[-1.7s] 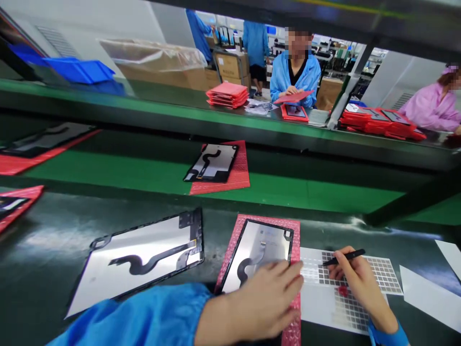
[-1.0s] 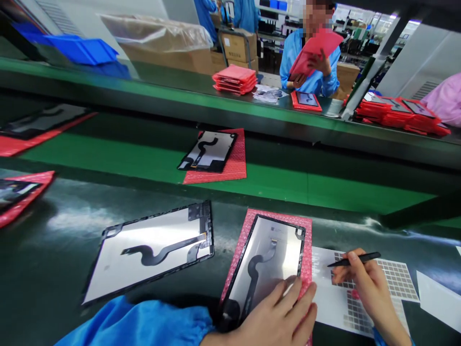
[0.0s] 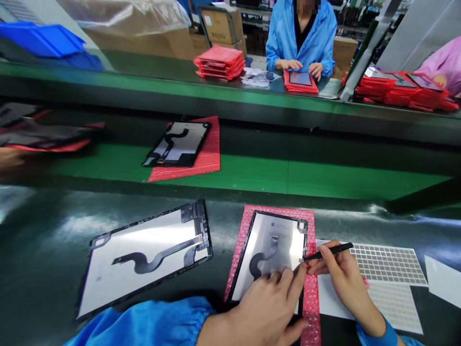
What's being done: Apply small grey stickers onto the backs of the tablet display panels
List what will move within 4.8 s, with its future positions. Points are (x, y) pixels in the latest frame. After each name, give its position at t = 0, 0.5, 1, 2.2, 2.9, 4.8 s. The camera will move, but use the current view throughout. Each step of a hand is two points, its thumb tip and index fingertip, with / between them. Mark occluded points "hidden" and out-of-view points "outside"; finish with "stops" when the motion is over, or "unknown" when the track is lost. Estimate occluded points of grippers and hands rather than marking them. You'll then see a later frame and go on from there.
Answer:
tablet display panel with black flex cable: (269, 261) (269, 261) (269, 261) (269, 261) (269, 261) (286, 240)
pink-red bubble wrap sleeve: (274, 269) (274, 269) (274, 269) (274, 269) (274, 269) (290, 231)
black tweezers: (328, 252) (360, 255) (384, 302) (387, 285) (290, 230) hidden
small grey sticker: hidden hidden hidden (351, 297) (251, 240) hidden
left hand: (303, 325)/(303, 267) (300, 319)/(301, 263) outside/(329, 300) outside/(303, 337) (274, 306)/(285, 271) (258, 259)/(260, 233)
right hand: (320, 245)/(318, 253) (354, 247)/(347, 254) (374, 293)/(371, 305) (374, 275)/(369, 290) (265, 223)/(270, 231) unknown

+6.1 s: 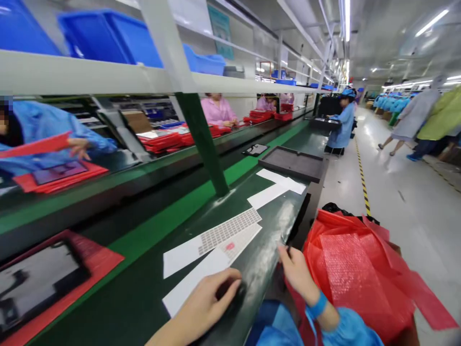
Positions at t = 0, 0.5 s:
black tweezers: (284, 246) (258, 230)
left hand: (241, 281)/(240, 289) (306, 289)/(301, 276)
right hand: (277, 244)/(280, 261) (352, 241)/(354, 243)

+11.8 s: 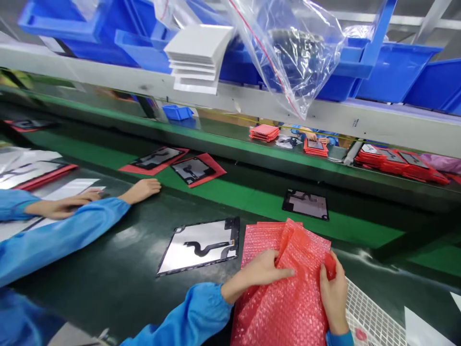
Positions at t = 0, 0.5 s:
bunch of red bubble wrap sleeves: (285, 286) (271, 282)
left hand: (294, 272)/(289, 266) (247, 270)/(243, 257)
right hand: (322, 262)/(330, 252) (321, 266)/(321, 260)

